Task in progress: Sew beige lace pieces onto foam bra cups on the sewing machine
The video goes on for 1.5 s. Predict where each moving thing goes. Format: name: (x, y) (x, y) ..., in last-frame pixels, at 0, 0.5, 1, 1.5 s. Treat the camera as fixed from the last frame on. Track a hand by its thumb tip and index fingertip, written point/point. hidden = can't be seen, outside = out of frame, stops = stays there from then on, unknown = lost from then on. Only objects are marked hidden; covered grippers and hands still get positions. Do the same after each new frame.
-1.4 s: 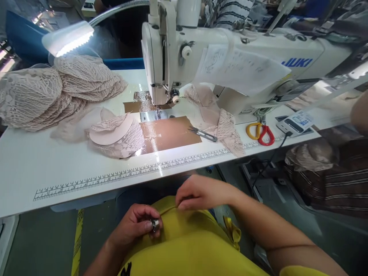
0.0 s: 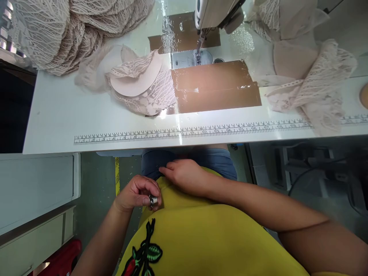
small metal bobbin case: (153, 201) (157, 183) (181, 166) (188, 163)
black thread snips: (209, 154) (236, 124) (250, 105) (250, 105)
left hand: (149, 201)/(158, 195) (155, 184)/(160, 177) (179, 170)/(179, 161) (167, 170)/(167, 158)
right hand: (170, 175)/(165, 173) (223, 130)/(219, 115) (184, 174)/(183, 168) (190, 168)/(190, 169)

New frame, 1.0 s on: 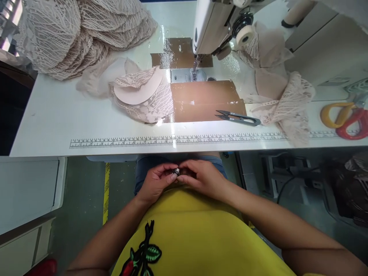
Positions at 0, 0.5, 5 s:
left hand: (175, 175)/(175, 167) (164, 175)/(164, 163) unknown
right hand: (181, 180)/(179, 174) (186, 174)/(186, 175) (217, 135)/(210, 130)

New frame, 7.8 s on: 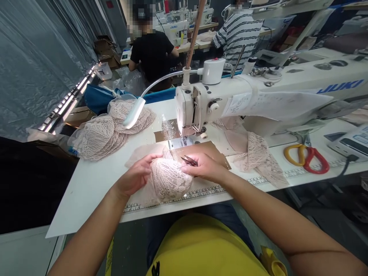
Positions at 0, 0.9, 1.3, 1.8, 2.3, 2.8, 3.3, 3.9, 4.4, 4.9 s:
black thread snips: (190, 161) (188, 160) (187, 159) (186, 158) (185, 158) (181, 159) (183, 157) (184, 156) (182, 156) (179, 157)
foam bra cup with beige lace: (170, 179) (169, 183) (170, 182) (172, 184) stops
left hand: (155, 171)/(164, 156) (177, 160)/(177, 164) (177, 158)/(179, 160) (178, 158)/(182, 160) (178, 159)/(182, 159) (180, 160)/(177, 169) (177, 157)/(182, 155) (178, 157)/(182, 155) (179, 158)/(183, 158) (179, 159)/(179, 166)
right hand: (182, 170)/(189, 171) (188, 152)/(182, 149) (184, 160)/(178, 152) (184, 159)/(179, 150) (184, 159)/(178, 151) (183, 159)/(177, 154) (185, 159)/(179, 151) (185, 159)/(180, 151) (185, 159)/(180, 150) (187, 160)/(179, 154)

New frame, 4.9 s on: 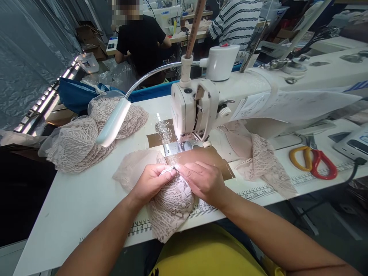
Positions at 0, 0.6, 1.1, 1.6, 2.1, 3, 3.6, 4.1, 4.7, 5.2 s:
black thread snips: (177, 169) (180, 171) (181, 169) (187, 175) (187, 172) (187, 173) (186, 173) (178, 172) stops
left hand: (177, 172)/(177, 179) (175, 171)/(178, 173) (178, 175)/(177, 181) (179, 176)/(178, 181) (181, 177)/(180, 181) (174, 172)/(177, 170) (177, 174)/(178, 175) (177, 175)/(177, 180) (175, 171)/(180, 168) (175, 171)/(180, 170)
right hand: (186, 173)/(176, 166) (184, 174)/(177, 166) (184, 171)/(176, 165) (186, 180)/(177, 170) (178, 175)/(178, 173) (184, 175)/(177, 164) stops

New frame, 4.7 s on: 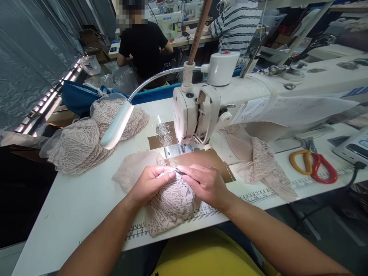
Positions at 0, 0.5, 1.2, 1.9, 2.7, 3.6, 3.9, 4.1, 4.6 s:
black thread snips: (182, 172) (181, 173) (182, 172) (189, 168) (200, 173) (188, 179) (188, 177) stops
foam bra cup with beige lace: (171, 201) (172, 201) (172, 200) (175, 210) (175, 206) (172, 200) stops
left hand: (176, 174)/(181, 170) (176, 174)/(181, 172) (176, 174)/(181, 172) (181, 183)/(181, 190) (181, 183)/(179, 188) (175, 177)/(177, 177) (174, 175)/(179, 172) (175, 175)/(179, 172) (177, 176)/(181, 175)
right hand: (186, 176)/(178, 167) (185, 177)/(178, 167) (186, 176)/(179, 166) (189, 170)/(181, 161) (186, 171)/(189, 173) (183, 180)/(178, 169) (184, 178)/(179, 167) (184, 176)/(180, 165) (184, 175)/(179, 164)

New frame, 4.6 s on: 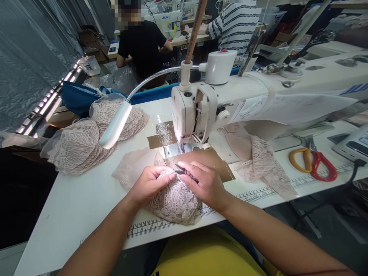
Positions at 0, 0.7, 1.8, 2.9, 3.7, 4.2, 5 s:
black thread snips: (187, 173) (191, 176) (189, 179) (199, 174) (185, 176) stops
foam bra cup with beige lace: (173, 197) (175, 202) (172, 207) (174, 203) (174, 197) stops
left hand: (176, 176)/(181, 174) (177, 179)/(180, 180) (177, 180)/(178, 182) (176, 179)/(176, 181) (173, 174)/(176, 173) stops
right hand: (183, 174)/(179, 163) (180, 179)/(179, 169) (183, 182)/(178, 169) (188, 175)/(188, 169) (184, 178)/(177, 166) stops

